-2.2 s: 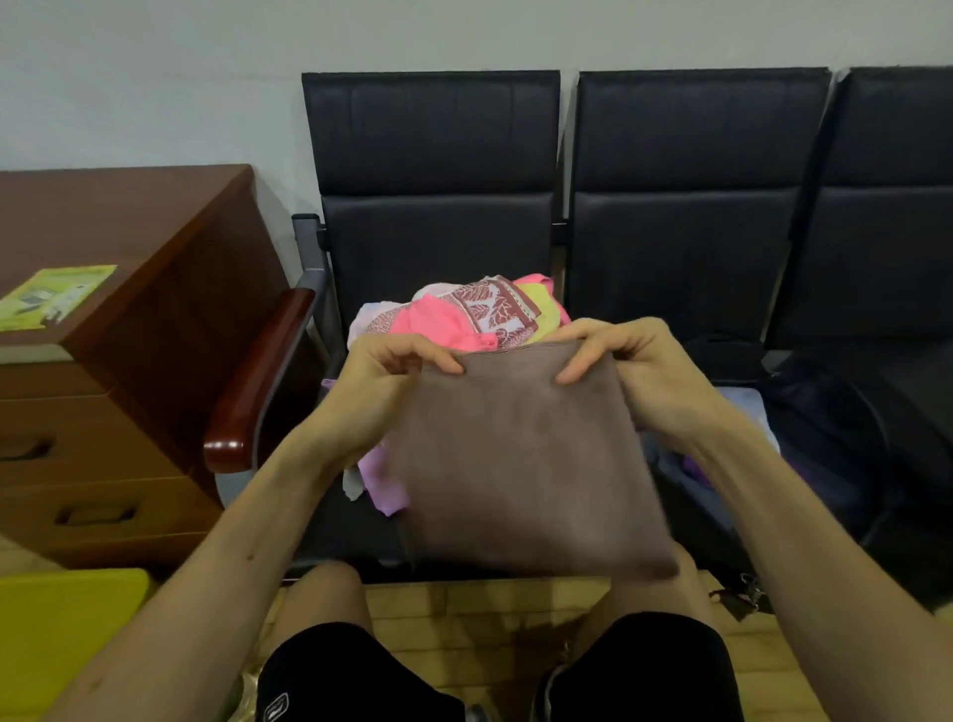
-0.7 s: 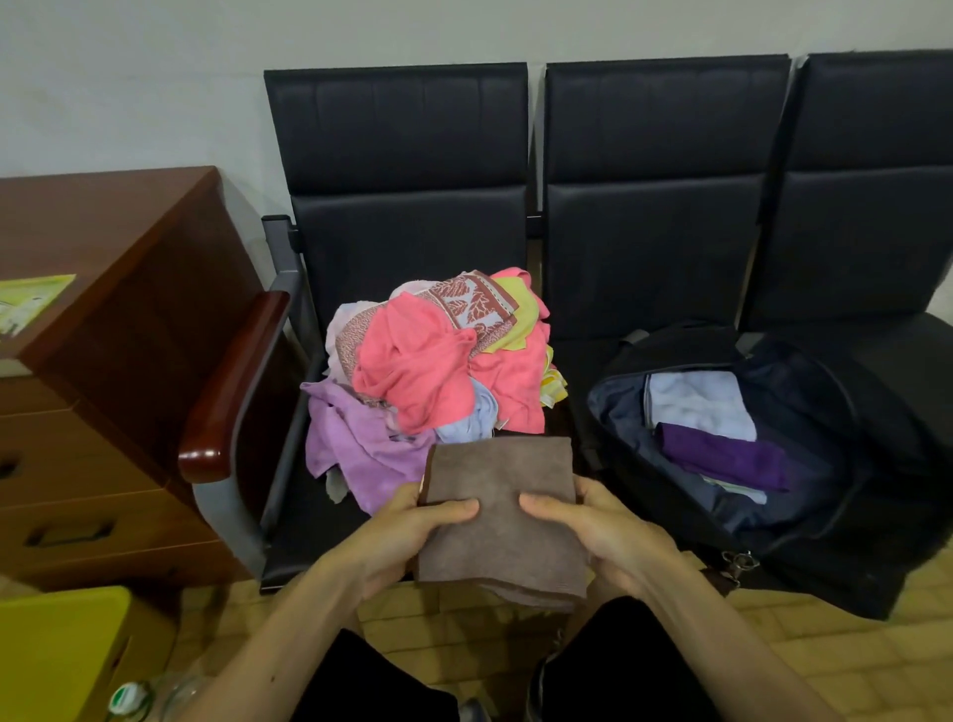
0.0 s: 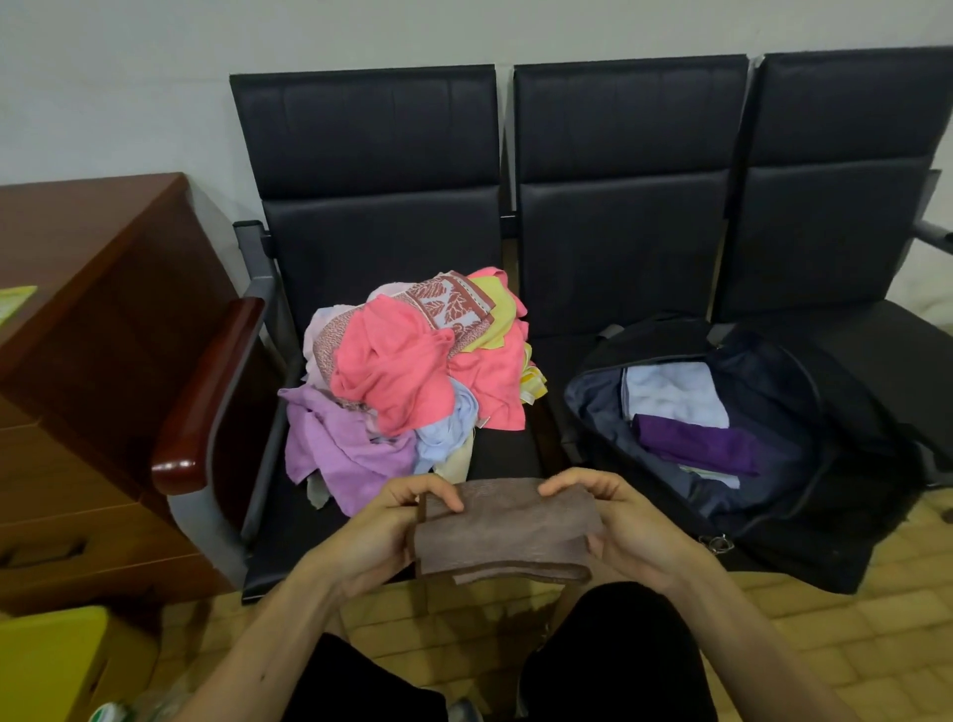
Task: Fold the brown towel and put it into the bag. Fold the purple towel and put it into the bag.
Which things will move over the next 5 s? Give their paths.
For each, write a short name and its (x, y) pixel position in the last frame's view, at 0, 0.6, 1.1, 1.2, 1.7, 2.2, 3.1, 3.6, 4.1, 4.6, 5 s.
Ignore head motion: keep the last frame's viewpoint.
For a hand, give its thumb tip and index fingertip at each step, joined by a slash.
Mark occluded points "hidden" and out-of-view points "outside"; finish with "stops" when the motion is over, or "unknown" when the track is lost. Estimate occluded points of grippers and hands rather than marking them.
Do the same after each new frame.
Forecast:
brown towel: (503, 530) (565, 488) (678, 502) (713, 476) (809, 434) (771, 464) (777, 472) stops
light purple towel: (343, 450) (343, 450) (343, 450) (343, 450) (343, 450) (343, 450) (343, 450) (343, 450) (342, 443) (349, 431) (352, 394)
left hand: (440, 524)/(459, 517) (503, 435)/(518, 423) (655, 511)/(646, 466) (698, 487)/(688, 451) (781, 431)/(799, 408) (735, 447)/(752, 449) (613, 402)/(621, 400) (398, 489)/(394, 486) (355, 492)/(363, 500) (336, 385)/(346, 383) (313, 228)/(327, 229)
right hand: (551, 515)/(533, 495) (592, 496)/(616, 456) (706, 491)/(709, 480) (738, 461)/(731, 457) (822, 426)/(846, 424) (791, 463)/(807, 448) (663, 431)/(668, 430) (419, 472)/(422, 470) (387, 480)/(388, 475) (360, 450)/(393, 420) (396, 410)/(444, 350)

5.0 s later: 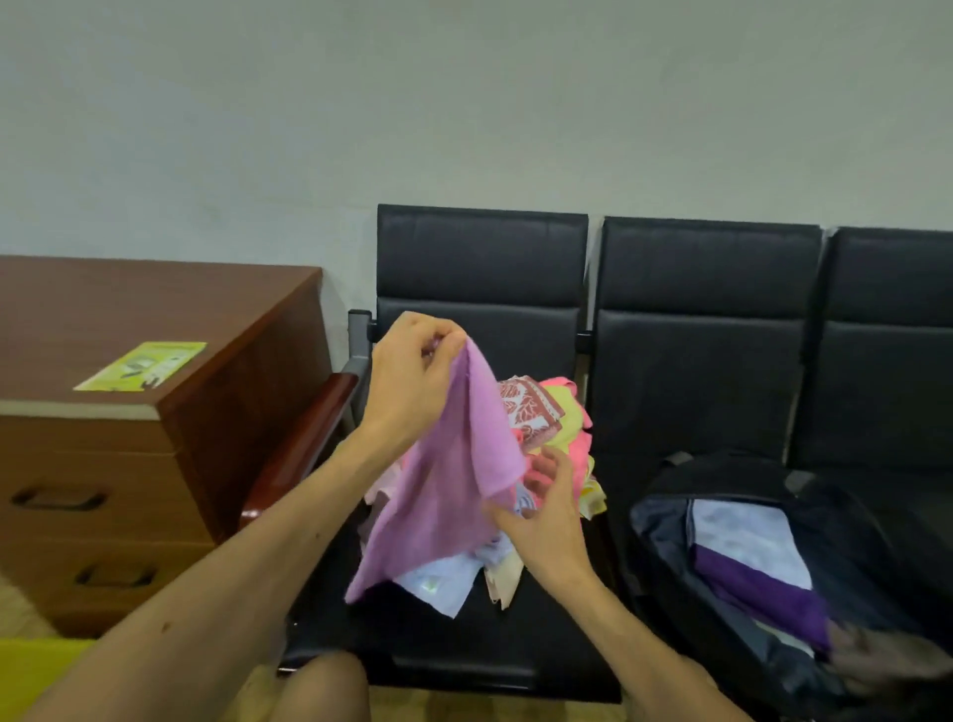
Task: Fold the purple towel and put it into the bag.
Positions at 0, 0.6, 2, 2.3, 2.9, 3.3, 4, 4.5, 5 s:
light purple towel: (444, 476) (513, 500) (551, 538) (573, 596) (582, 629) (550, 623) (560, 582) (487, 592) (529, 573)
left hand: (451, 336)/(461, 338) (488, 286)/(505, 296) (534, 438)/(555, 431) (568, 515)/(560, 432) (522, 459)/(538, 451) (503, 477)/(519, 489) (505, 428)/(527, 444) (486, 410)/(503, 408) (467, 501)/(496, 511)
right hand: (481, 500)/(530, 451) (512, 504)/(539, 418) (601, 530)/(586, 504) (618, 445)/(620, 448) (640, 554)/(655, 537) (656, 532)/(666, 510) (660, 441)/(622, 444) (523, 587)/(506, 612) (578, 455)/(527, 463)

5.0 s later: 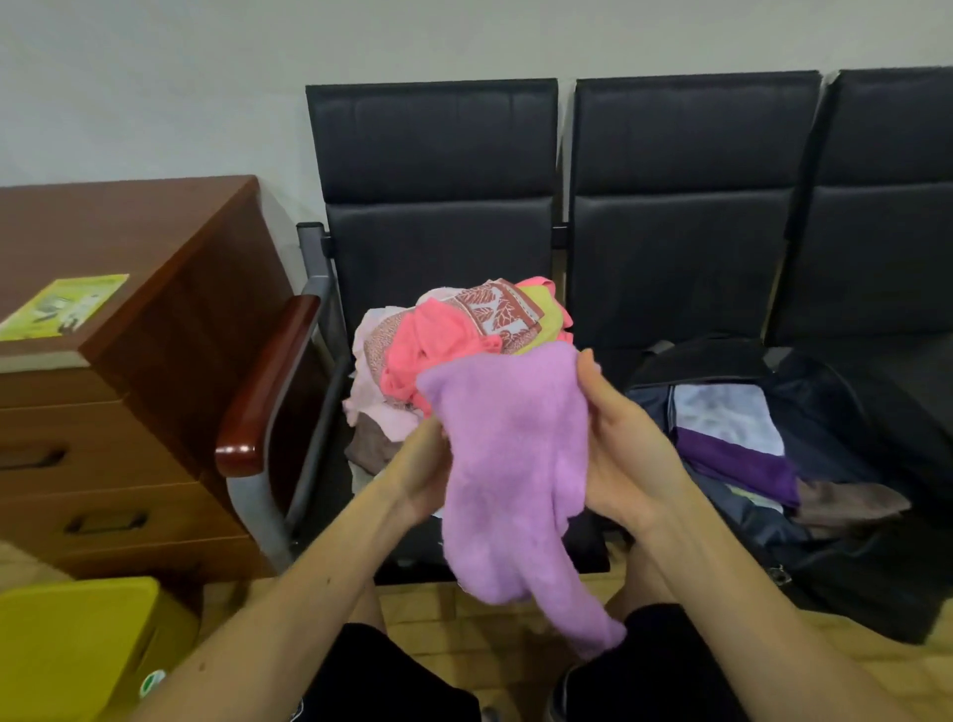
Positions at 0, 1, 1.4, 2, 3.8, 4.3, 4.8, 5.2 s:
light purple towel: (514, 476) (498, 491) (496, 462) (511, 458) (524, 478) (514, 481) (515, 451) (520, 417)
left hand: (444, 414)/(475, 421) (466, 407)/(476, 389) (457, 381)/(449, 367) (459, 399)/(456, 345) (422, 410)/(494, 438) (473, 433)/(471, 428) (469, 376)/(472, 349) (480, 389)/(475, 319)
right hand: (556, 353)/(502, 368) (561, 410)/(542, 409) (570, 378)/(606, 380) (567, 403)/(574, 369) (568, 403)/(544, 414) (554, 455)/(569, 392) (576, 378)/(556, 375) (554, 410)/(565, 334)

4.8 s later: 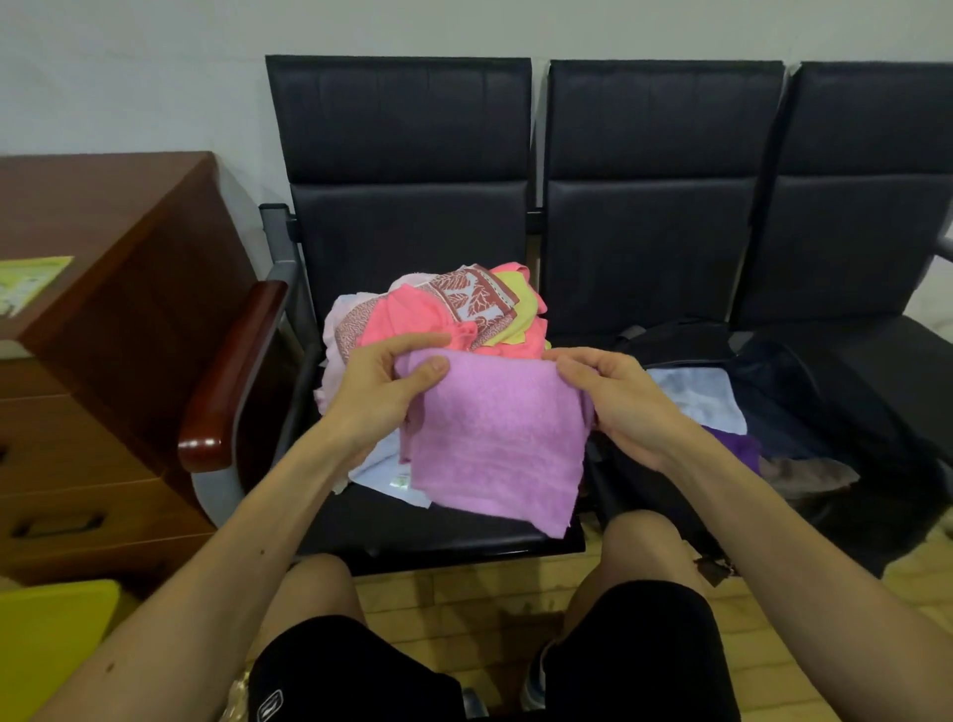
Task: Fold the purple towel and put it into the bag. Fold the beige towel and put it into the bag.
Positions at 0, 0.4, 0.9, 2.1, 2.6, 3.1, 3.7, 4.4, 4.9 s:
light purple towel: (496, 436) (500, 402) (506, 428) (579, 422) (719, 456) (715, 402) (695, 399) stops
left hand: (448, 361)/(451, 334) (460, 375)/(454, 304) (456, 362)/(437, 365) (492, 364)/(545, 399) (682, 429)/(679, 431) (689, 387)/(689, 391) (670, 397)/(656, 391) (473, 475)/(474, 478) (470, 474)/(470, 483)
right hand: (556, 363)/(536, 359) (535, 395)/(544, 318) (559, 363)/(582, 382) (644, 375)/(620, 370) (773, 425)/(750, 431) (750, 383)/(741, 391) (726, 395)/(743, 391) (496, 480)/(491, 472) (473, 479)/(480, 484)

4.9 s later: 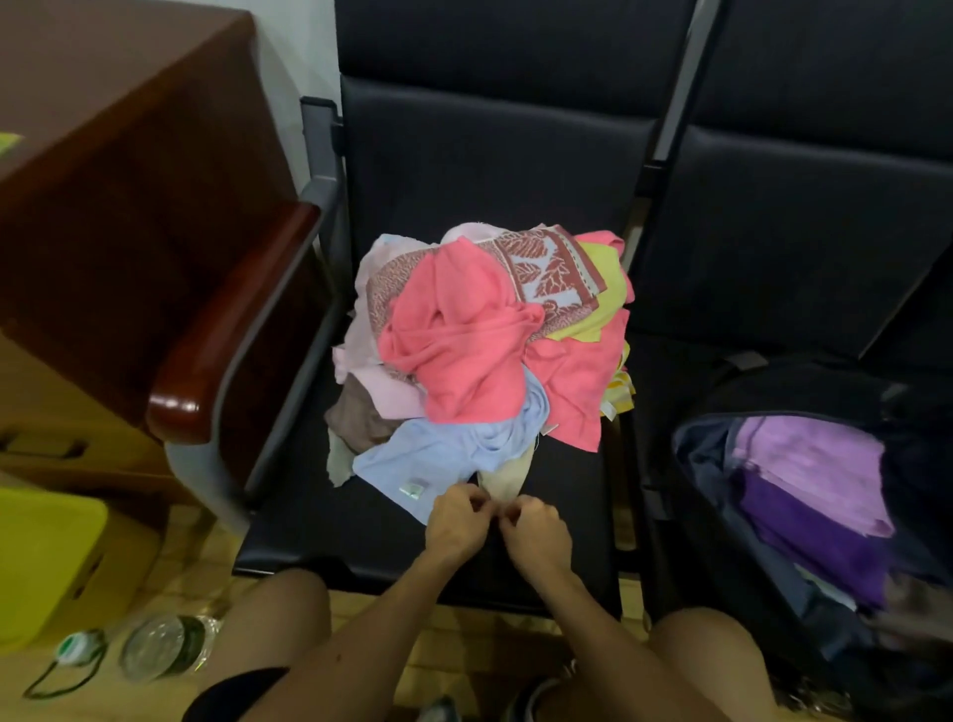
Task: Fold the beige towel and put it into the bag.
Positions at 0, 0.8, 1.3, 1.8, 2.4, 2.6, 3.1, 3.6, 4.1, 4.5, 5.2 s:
beige towel: (506, 475) (567, 514) (705, 499) (633, 701) (562, 614) (514, 663) (469, 669) (506, 698) (513, 708) outside (564, 657)
left hand: (496, 501)/(495, 511) (594, 328)/(604, 371) unknown
right hand: (499, 509)/(506, 515) (590, 354)/(595, 391) outside unknown

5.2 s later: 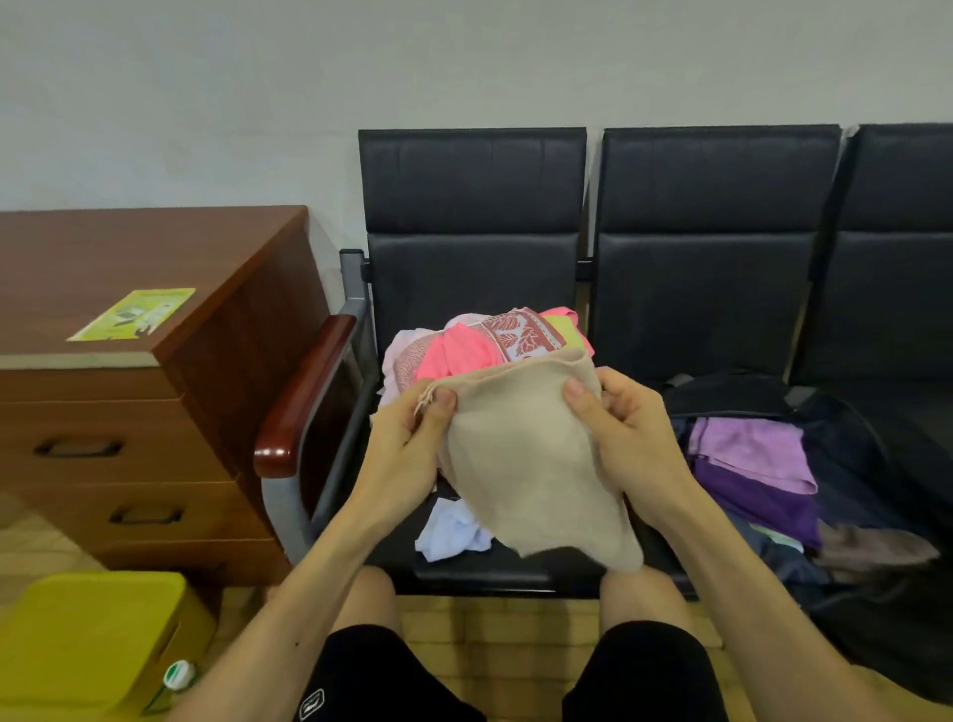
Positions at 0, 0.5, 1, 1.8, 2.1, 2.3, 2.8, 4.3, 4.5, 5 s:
beige towel: (529, 459) (482, 507) (507, 518) (509, 539) (524, 337) (551, 358) (585, 315) (628, 470) (638, 488) (756, 554)
left hand: (448, 383)/(476, 404) (457, 374)/(479, 392) (422, 405)/(482, 427) (482, 495)/(486, 492) (457, 344)/(490, 344) (468, 329)/(514, 346) (505, 253)/(556, 257) (546, 441)/(602, 440) (555, 460)/(620, 478) (709, 497)/(732, 497)
right hand: (568, 379)/(549, 381) (490, 539)/(473, 493) (516, 468)/(499, 445) (544, 494)/(535, 486) (614, 338)/(604, 348) (632, 319)/(626, 326) (713, 223)/(640, 236) (686, 445)/(685, 442) (718, 451)/(663, 436) (789, 559)/(804, 556)

